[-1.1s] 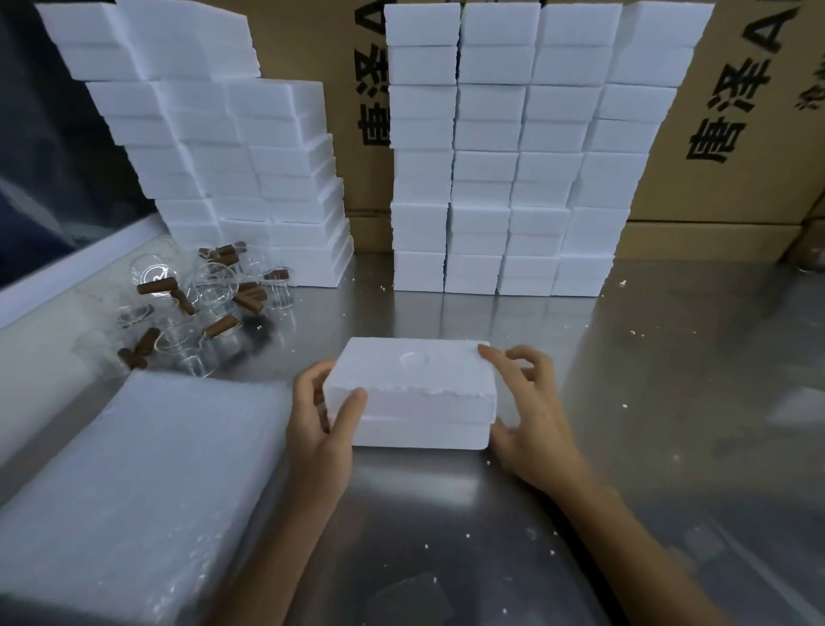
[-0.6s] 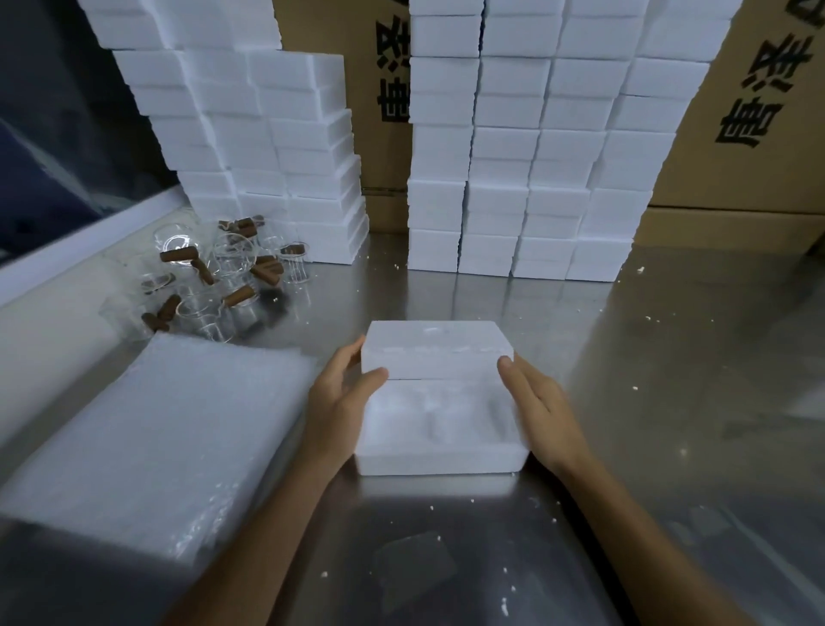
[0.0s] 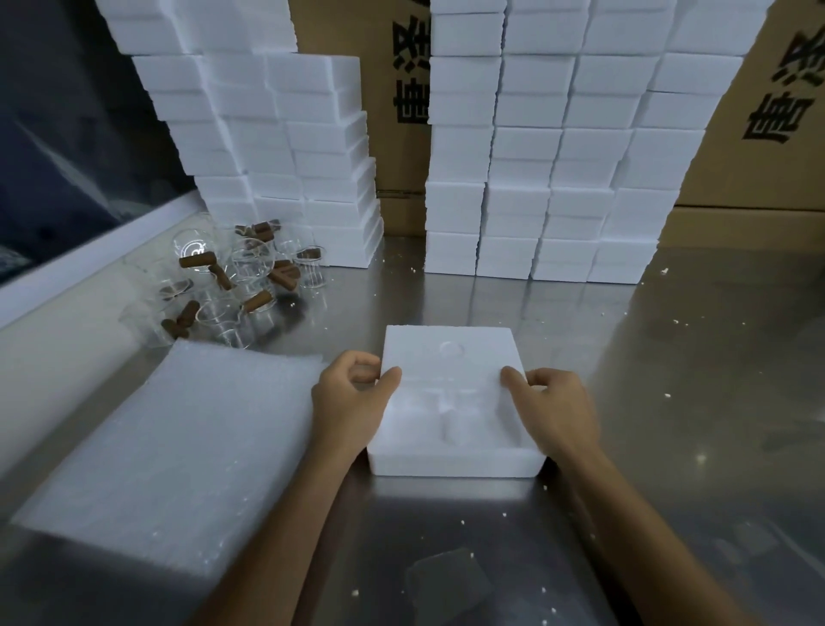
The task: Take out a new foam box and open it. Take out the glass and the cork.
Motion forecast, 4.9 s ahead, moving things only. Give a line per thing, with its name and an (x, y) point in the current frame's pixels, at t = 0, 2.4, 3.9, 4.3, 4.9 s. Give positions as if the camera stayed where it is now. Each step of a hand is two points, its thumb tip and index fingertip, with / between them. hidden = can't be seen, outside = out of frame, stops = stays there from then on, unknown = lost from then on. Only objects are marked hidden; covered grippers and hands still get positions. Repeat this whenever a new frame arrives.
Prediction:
glass cup with wooden handle: hidden (315, 243) (419, 334) (425, 340) (430, 336)
bubble wrap bag: (187, 452) (187, 452) (187, 452) (160, 436) (166, 392)
left hand: (394, 368)/(383, 366) (375, 361)/(367, 365) (405, 322)/(427, 301) (298, 321)/(293, 325) (249, 339)/(258, 345)
right hand: (509, 370)/(519, 394) (304, 270)/(298, 260) (394, 386)/(417, 312) (424, 387)/(421, 303) (425, 385)/(427, 306)

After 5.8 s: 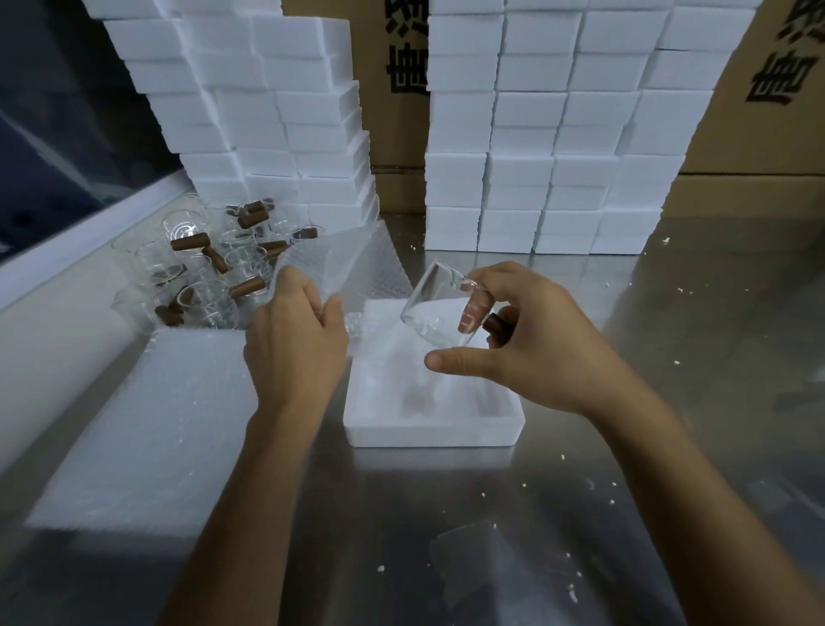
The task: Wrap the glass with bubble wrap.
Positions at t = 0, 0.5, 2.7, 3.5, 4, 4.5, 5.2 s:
glass cup with wooden handle: (445, 306) (437, 288) hidden (399, 321) (390, 312) (435, 310) (435, 326)
bubble wrap bag: (338, 278) (340, 269) hidden (460, 355) (441, 293) (479, 267) (457, 279)
left hand: (334, 291)/(315, 304) (353, 303)/(345, 287) (378, 263)/(371, 245) (402, 308)/(409, 291) (391, 270)/(389, 262) (447, 295)/(449, 284) (458, 296)/(459, 289)
right hand: (424, 360)/(469, 335) (445, 279)/(440, 320) unknown

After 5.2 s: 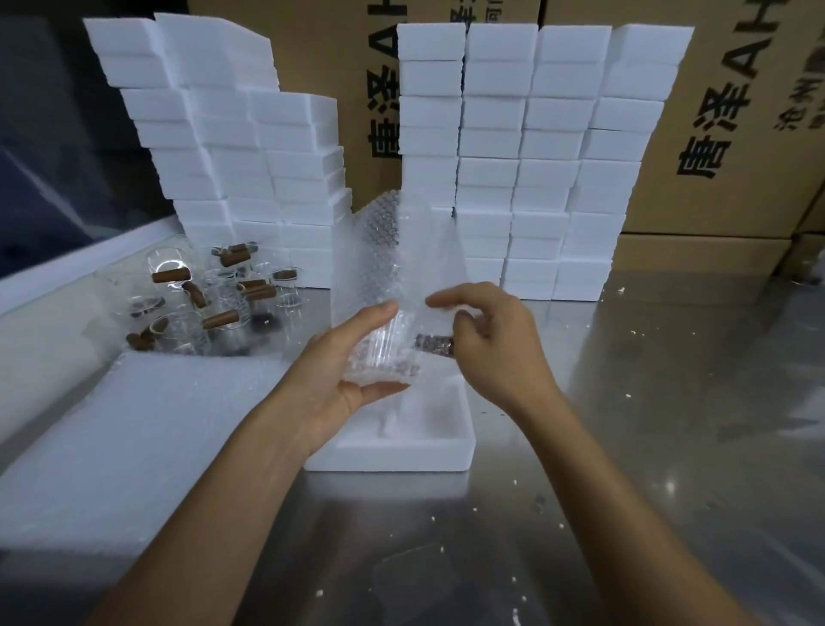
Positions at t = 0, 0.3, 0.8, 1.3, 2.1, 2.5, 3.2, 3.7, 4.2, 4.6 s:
glass cup with wooden handle: (385, 342) (376, 340) (392, 349) (414, 372) (443, 348) (428, 335) (397, 345) (380, 341) (375, 366) (404, 365)
bubble wrap bag: (396, 290) (384, 299) (385, 335) (399, 340) (445, 337) (430, 323) (399, 337) (380, 341) (375, 363) (406, 362)
left hand: (405, 313)/(410, 311) (394, 303)/(401, 308) (406, 322)/(412, 297) (374, 310)/(366, 289) (488, 383)/(440, 331) (469, 371)/(431, 327) (452, 370)/(402, 312) (433, 357)/(397, 333) (414, 370)/(387, 323) (394, 313)/(425, 331)
right hand: (463, 317)/(432, 291) (422, 311)/(421, 354) (431, 308)/(438, 339) (459, 319)/(479, 358) (502, 284)/(508, 337) (477, 276)/(478, 328) (412, 321)/(418, 368) (394, 314)/(396, 314) (343, 421)/(362, 385) (396, 384)/(394, 368)

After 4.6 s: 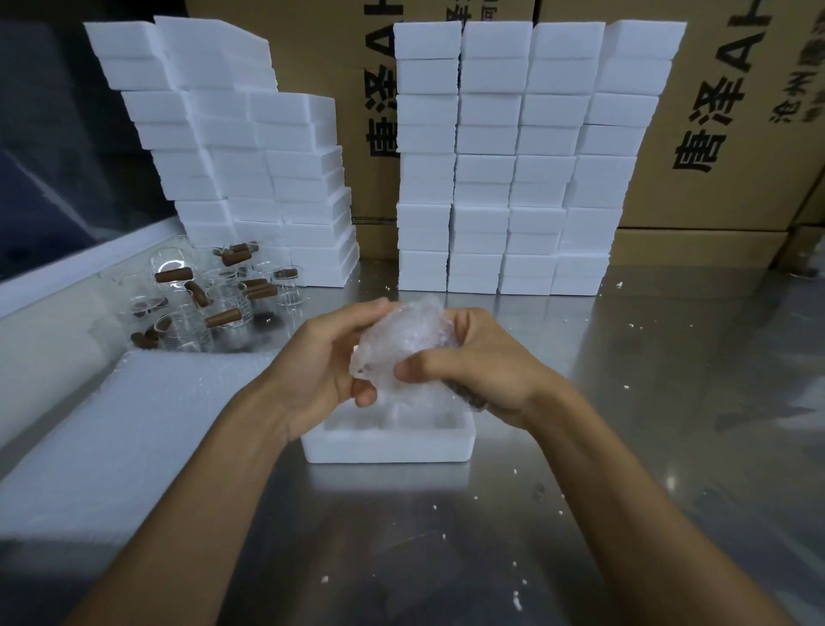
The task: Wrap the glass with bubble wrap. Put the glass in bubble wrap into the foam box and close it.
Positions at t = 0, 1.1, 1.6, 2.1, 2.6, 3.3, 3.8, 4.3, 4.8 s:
glass cup with wooden handle: (404, 356) (419, 346) (398, 336) (386, 317) (389, 319) (386, 348) (366, 377) (370, 381) (391, 380)
bubble wrap bag: (406, 354) (421, 346) (403, 336) (396, 317) (395, 319) (388, 348) (373, 377) (377, 381) (400, 380)
left hand: (393, 305)/(424, 324) (404, 359)/(421, 309) (406, 375)/(397, 298) (401, 352)/(379, 276) (406, 353)/(383, 281) (403, 382)/(392, 296) (375, 405)/(374, 344) (380, 407)/(373, 345) (419, 402)/(397, 343)
right hand: (396, 374)/(394, 360) (409, 375)/(397, 329) (390, 377)/(409, 302) (428, 304)/(422, 288) (435, 290)/(433, 310) (423, 326)/(420, 339) (401, 360)/(402, 359) (415, 380)/(417, 374) (437, 380)/(437, 374)

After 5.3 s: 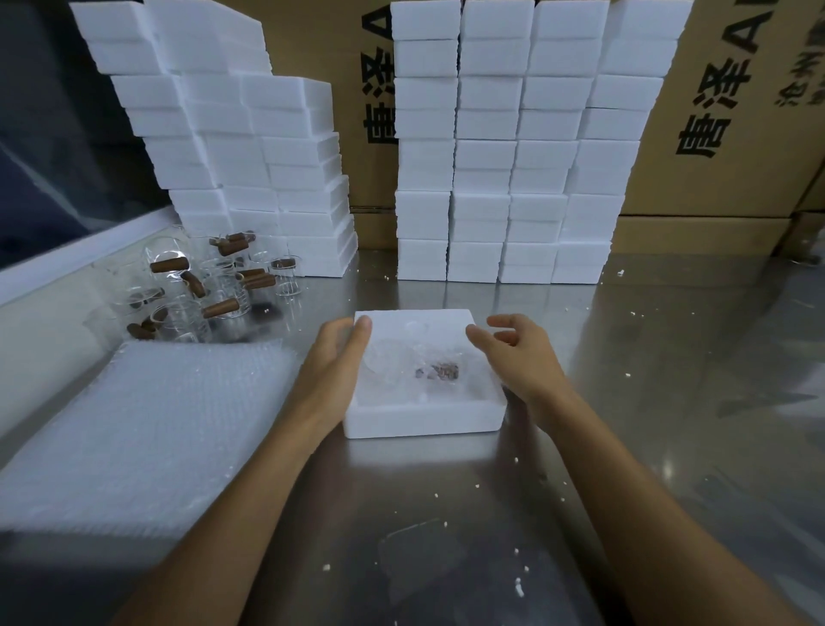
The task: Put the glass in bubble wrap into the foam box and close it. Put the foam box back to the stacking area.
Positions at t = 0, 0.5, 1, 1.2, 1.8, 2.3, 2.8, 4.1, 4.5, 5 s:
white foam box lid: (415, 330) (416, 314) (428, 353) (431, 360) (420, 368) (430, 365) (419, 364) (379, 297) (365, 261) (364, 239)
white foam box base: (424, 401) (424, 401) (424, 401) (424, 401) (424, 431) (436, 432) (424, 429) (370, 345) (349, 297) (348, 269)
left hand: (364, 315)/(369, 322) (322, 285)/(337, 285) (362, 351)/(367, 331) (381, 359)/(370, 341) (365, 367)/(358, 346) (420, 413)/(380, 330) (392, 406)/(369, 329) (373, 388)/(361, 341) (385, 390)/(378, 390) (395, 389)/(379, 392)
right hand: (470, 324)/(485, 319) (485, 279)/(491, 284) (475, 335)/(479, 321) (474, 335)/(476, 323) (465, 366)/(470, 325) (467, 420)/(485, 335) (463, 424)/(478, 331) (397, 337)/(396, 294) (377, 293)/(381, 265) (377, 263)/(378, 243)

